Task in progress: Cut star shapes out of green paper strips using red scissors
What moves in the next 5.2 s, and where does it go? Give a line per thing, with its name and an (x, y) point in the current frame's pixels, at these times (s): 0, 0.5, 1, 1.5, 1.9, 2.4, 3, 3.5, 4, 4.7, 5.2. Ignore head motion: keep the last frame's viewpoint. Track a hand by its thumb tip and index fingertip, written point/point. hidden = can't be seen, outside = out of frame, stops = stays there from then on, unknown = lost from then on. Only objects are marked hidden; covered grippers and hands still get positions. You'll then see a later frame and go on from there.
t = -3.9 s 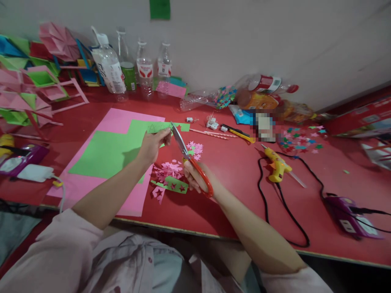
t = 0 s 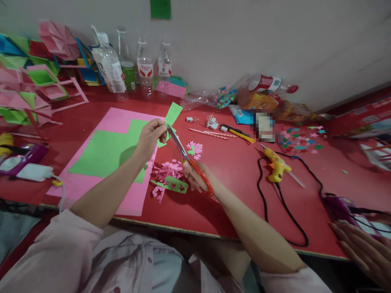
green paper strip: (172, 115) (172, 115) (171, 116) (170, 115) (167, 114) (163, 114) (163, 115) (164, 115) (173, 114) (177, 126) (177, 128)

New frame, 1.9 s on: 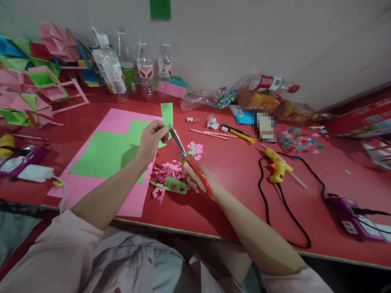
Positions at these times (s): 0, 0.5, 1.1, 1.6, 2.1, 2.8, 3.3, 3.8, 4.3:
green paper strip: (167, 115) (163, 115) (164, 116) (164, 116) (173, 114) (177, 127) (177, 129) stops

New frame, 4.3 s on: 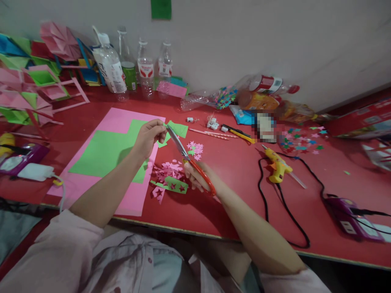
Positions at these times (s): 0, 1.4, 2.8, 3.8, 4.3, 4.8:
green paper strip: (177, 129) (176, 131) (178, 132) (178, 121) stops

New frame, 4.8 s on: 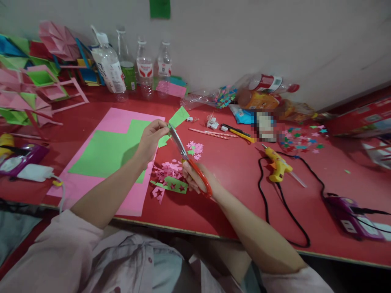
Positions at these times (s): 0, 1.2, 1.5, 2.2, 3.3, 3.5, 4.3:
red-handled scissors: (188, 159) (195, 154) (204, 149) (229, 143) (211, 145) (205, 147) (197, 153)
green paper strip: (178, 118) (170, 132) (186, 147) (204, 142) (187, 151) (188, 150) (174, 126)
left hand: (169, 129)/(167, 131) (170, 131)/(167, 132) (180, 146)/(176, 146) (184, 148)/(180, 150) (187, 150)/(184, 147) (189, 148)/(183, 144) (174, 131)/(173, 128)
right hand: (181, 159)/(188, 175) (189, 154)/(189, 168) (195, 149)/(191, 160) (212, 142)/(220, 157) (195, 154)/(200, 159) (191, 157)/(198, 163) (186, 158)/(197, 166)

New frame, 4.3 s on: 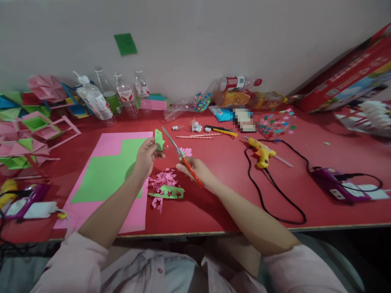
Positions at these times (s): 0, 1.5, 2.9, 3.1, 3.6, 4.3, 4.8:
right hand: (174, 165)/(187, 170) (170, 173)/(185, 176) (171, 169)/(183, 176) stops

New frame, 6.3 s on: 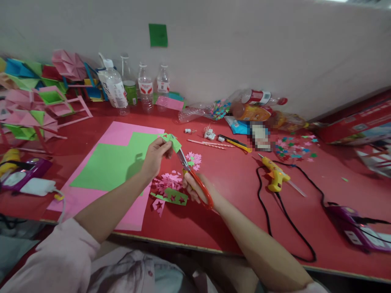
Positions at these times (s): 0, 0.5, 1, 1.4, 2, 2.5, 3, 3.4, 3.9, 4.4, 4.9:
green paper strip: (172, 142) (171, 142) (171, 142) (171, 142) (166, 136) stops
left hand: (172, 142)/(168, 149) (173, 141)/(168, 149) (173, 142)/(166, 150) (170, 142)/(165, 148) (167, 136)/(164, 139) stops

